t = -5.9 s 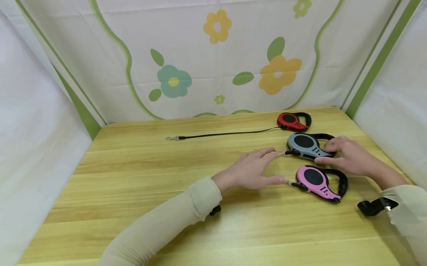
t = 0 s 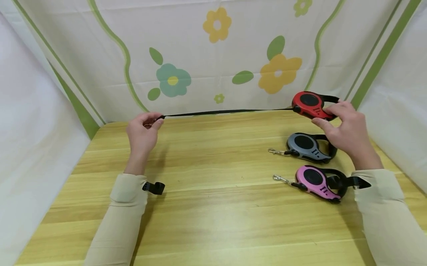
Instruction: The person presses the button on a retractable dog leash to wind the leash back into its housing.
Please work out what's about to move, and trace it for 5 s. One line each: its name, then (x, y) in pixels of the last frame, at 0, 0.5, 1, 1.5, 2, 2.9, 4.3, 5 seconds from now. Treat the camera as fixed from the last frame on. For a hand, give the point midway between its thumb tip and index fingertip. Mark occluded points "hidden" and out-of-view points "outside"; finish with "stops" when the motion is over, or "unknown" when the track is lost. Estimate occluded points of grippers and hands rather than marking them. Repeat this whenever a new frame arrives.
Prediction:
red retractable dog leash: (312, 105) (314, 108) (313, 110) (311, 109) (310, 110) (304, 109) (299, 110) (294, 111)
left hand: (161, 116) (162, 119) (162, 119) (162, 118) (163, 118) (166, 118) (171, 120) (176, 122)
right hand: (321, 117) (323, 119) (322, 121) (320, 119) (318, 118) (313, 119) (307, 121) (305, 124)

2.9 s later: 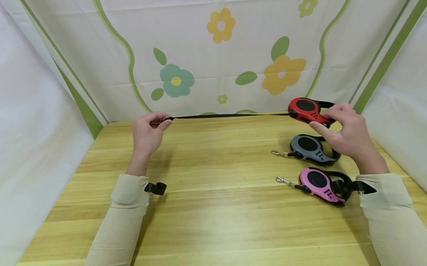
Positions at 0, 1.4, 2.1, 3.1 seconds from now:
red retractable dog leash: (308, 111) (303, 111) (298, 112) (293, 114)
left hand: (169, 118) (174, 121) (179, 122) (183, 123)
right hand: (318, 120) (311, 122) (309, 125) (305, 127)

